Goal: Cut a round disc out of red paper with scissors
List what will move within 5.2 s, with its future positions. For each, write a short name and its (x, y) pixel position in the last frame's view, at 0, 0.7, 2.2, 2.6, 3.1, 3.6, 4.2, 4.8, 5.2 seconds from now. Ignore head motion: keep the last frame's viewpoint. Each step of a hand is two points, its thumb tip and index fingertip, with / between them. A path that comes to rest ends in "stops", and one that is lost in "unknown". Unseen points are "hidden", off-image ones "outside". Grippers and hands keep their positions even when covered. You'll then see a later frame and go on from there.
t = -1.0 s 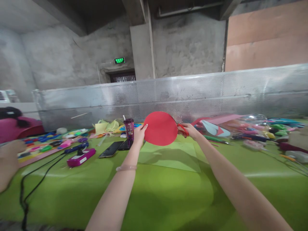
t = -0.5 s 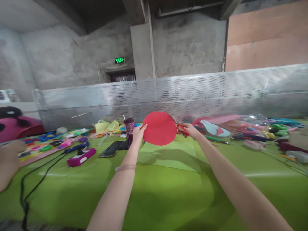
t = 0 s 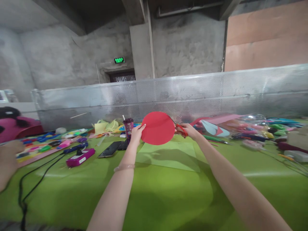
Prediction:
red paper disc: (158, 128) (157, 129) (159, 131) (159, 132) (159, 132) (159, 132) (159, 133) (161, 140) (161, 149)
red-handled scissors: (179, 128) (179, 128) (180, 129) (181, 129) (181, 129) (181, 128) (182, 129) (181, 123) (175, 133)
left hand: (146, 124)/(146, 124) (146, 124)/(145, 124) (148, 125)/(148, 125) (148, 125)/(148, 125) (148, 126)/(148, 125) (149, 126)/(148, 125) (148, 126)/(148, 125) (153, 129)/(153, 128) (157, 131)/(157, 131)
right hand: (176, 127)/(178, 132) (176, 128)/(180, 132) (177, 128)/(178, 131) (177, 128)/(179, 131) (177, 128)/(179, 131) (177, 128)/(180, 131) (177, 128)/(180, 131) (177, 123)/(179, 127) (171, 136)/(170, 135)

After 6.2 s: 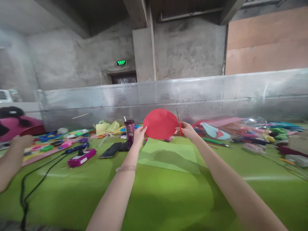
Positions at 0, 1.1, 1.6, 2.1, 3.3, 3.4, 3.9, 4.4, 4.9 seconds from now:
red paper disc: (160, 124) (165, 131) (165, 132) stops
red-handled scissors: (180, 124) (187, 130) stops
right hand: (175, 127)/(176, 126) (184, 132)/(188, 134) stops

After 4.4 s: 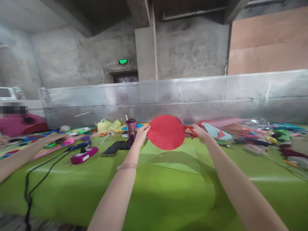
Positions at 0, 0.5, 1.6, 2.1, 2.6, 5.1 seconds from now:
red paper disc: (166, 132) (166, 133) (166, 133) (145, 114) (152, 124) (170, 139)
red-handled scissors: (188, 130) (189, 130) (188, 130) (186, 135) (197, 143) (196, 143)
left hand: (151, 126)/(153, 126) (151, 126)/(153, 125) (151, 126)/(153, 126) (140, 125)/(138, 124) (142, 128)/(142, 126) (158, 129)/(158, 131)
right hand: (185, 132)/(190, 134) (185, 132)/(190, 134) (184, 131)/(189, 134) (187, 136)/(188, 138) (199, 141)/(198, 141) (197, 143)/(198, 146)

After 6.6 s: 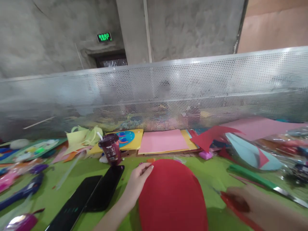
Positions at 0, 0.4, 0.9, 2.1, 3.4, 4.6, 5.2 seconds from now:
red paper disc: (172, 198) (184, 225) (182, 217) (177, 182) (180, 187) (177, 186) (178, 189)
red-handled scissors: (231, 205) (209, 195) (209, 191) (220, 186) (221, 190) (219, 189) (222, 192)
left hand: (154, 165)/(154, 166) (172, 189)/(174, 190) (159, 170)/(170, 173) (156, 169)/(159, 168) (158, 171)/(162, 170) stops
right hand: (221, 202)/(231, 211) (208, 209)/(201, 198) (204, 203)/(203, 197) (209, 183)/(215, 192) (210, 187)/(214, 194) (206, 189)/(218, 197) (209, 191)/(218, 199)

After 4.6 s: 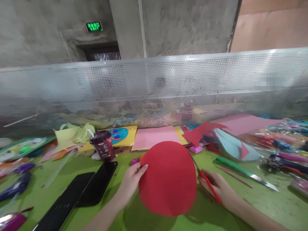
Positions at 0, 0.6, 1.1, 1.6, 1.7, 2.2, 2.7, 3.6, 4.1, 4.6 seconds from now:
red paper disc: (168, 178) (169, 180) (169, 180) (169, 179) (168, 179) (166, 179) (166, 180) (168, 185) (165, 184) (163, 184)
red-handled scissors: (205, 179) (207, 181) (206, 180) (205, 180) (205, 180) (205, 180) (206, 180) (207, 182) (205, 183) (205, 186)
right hand: (194, 179)/(204, 186) (196, 181)/(204, 187) (195, 179)/(200, 186) (195, 179)/(203, 187) (194, 179)/(203, 188) (195, 179)/(204, 188) (197, 182)/(204, 187) (195, 181)/(203, 189) (195, 181)/(206, 190) (195, 184)/(205, 193)

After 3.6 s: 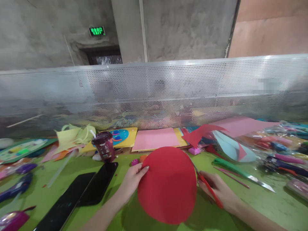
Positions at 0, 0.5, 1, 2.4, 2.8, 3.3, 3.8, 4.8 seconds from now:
red paper disc: (167, 185) (165, 184) (163, 184) (166, 186) (166, 185) (166, 185) (166, 185) (167, 191)
red-handled scissors: (205, 182) (203, 183) (203, 185) (206, 185) (206, 185) (206, 184) (204, 183) (208, 188)
left hand: (150, 166)/(152, 169) (148, 163)/(151, 164) (147, 162)/(150, 162) (149, 164)/(152, 166) (149, 165)/(152, 166) (149, 165)/(151, 169) (149, 164)/(151, 166) (151, 167)/(151, 174)

